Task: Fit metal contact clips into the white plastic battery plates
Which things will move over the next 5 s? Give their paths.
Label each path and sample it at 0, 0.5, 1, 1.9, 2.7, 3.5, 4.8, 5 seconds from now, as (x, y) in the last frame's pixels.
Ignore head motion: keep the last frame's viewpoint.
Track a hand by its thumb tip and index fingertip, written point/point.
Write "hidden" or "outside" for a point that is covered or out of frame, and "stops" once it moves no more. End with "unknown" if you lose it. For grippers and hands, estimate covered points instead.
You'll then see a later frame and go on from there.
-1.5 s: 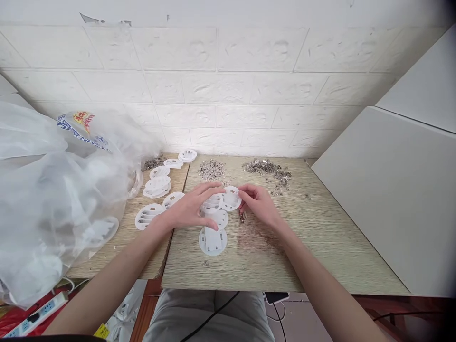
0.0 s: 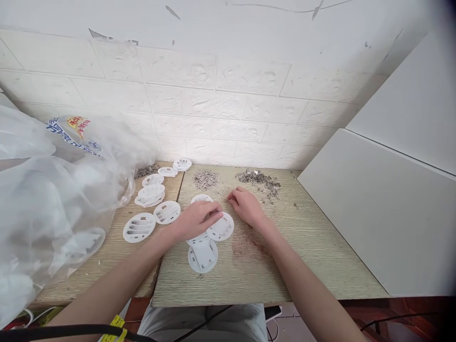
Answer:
white round battery plate: (222, 226) (229, 190) (214, 189) (215, 199) stops
small metal contact clip: hidden hidden (261, 183) (225, 199) (222, 203) (229, 197) (219, 201) (221, 200)
left hand: (221, 213)/(219, 218) (231, 186)/(225, 189) (221, 190)/(218, 183) (219, 199)/(221, 200) (219, 200)/(222, 201) (216, 199)/(219, 199) (220, 200)/(219, 200) (220, 200)/(220, 200)
right hand: (232, 199)/(228, 201) (258, 185)/(260, 180) (256, 183)/(254, 185) (227, 200)/(224, 199) (227, 203)/(221, 206) (230, 197)/(229, 197) (222, 203)/(221, 205) (223, 202)/(222, 203)

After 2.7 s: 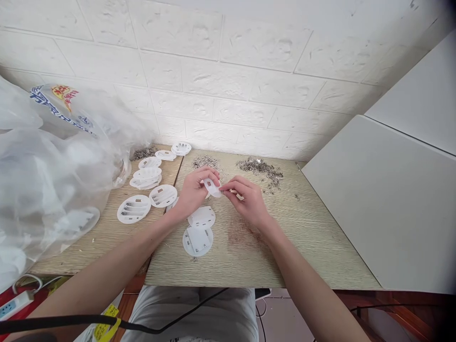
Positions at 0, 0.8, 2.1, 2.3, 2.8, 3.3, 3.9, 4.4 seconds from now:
white round battery plate: (212, 187) (211, 185) (210, 187) (210, 187) (210, 187) (210, 187) (210, 182) (205, 175)
small metal contact clip: (220, 189) (228, 183) (217, 187) (219, 186) (216, 188) (217, 187) (221, 182) (210, 163)
left hand: (217, 186)/(220, 188) (214, 185)/(217, 186) (218, 186)/(217, 187) (218, 187)/(218, 187) (216, 188)/(217, 188) (215, 187)/(219, 187) (216, 183)/(216, 182) (215, 176)/(214, 172)
right hand: (225, 190)/(219, 193) (229, 183)/(228, 183) (221, 189)/(219, 191) (221, 189)/(220, 189) (220, 191)/(217, 193) (220, 191)/(217, 192) (224, 183)/(222, 186) (214, 164)/(211, 165)

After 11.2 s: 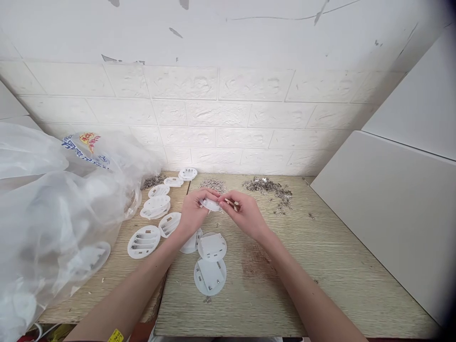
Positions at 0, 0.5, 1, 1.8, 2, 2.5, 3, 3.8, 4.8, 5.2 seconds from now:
white round battery plate: (210, 204) (212, 206) (213, 207) (211, 207) (211, 206) (211, 208) (210, 205) (218, 205) (219, 207) (220, 209)
left hand: (219, 202)/(221, 202) (219, 203)/(221, 204) (220, 206)/(221, 206) (220, 205)/(220, 206) (219, 205)/(220, 205) (216, 205)/(220, 208) (216, 204)/(219, 204) (223, 204)/(222, 200) (225, 207)/(223, 198) (228, 205)/(227, 199)
right hand: (220, 202)/(218, 205) (220, 202)/(219, 206) (222, 205)/(223, 210) (222, 208)/(220, 210) (222, 207)/(220, 209) (221, 209)/(222, 213) (219, 205)/(220, 207) (228, 196)/(226, 198) (226, 197)/(223, 198) (226, 199)/(223, 201)

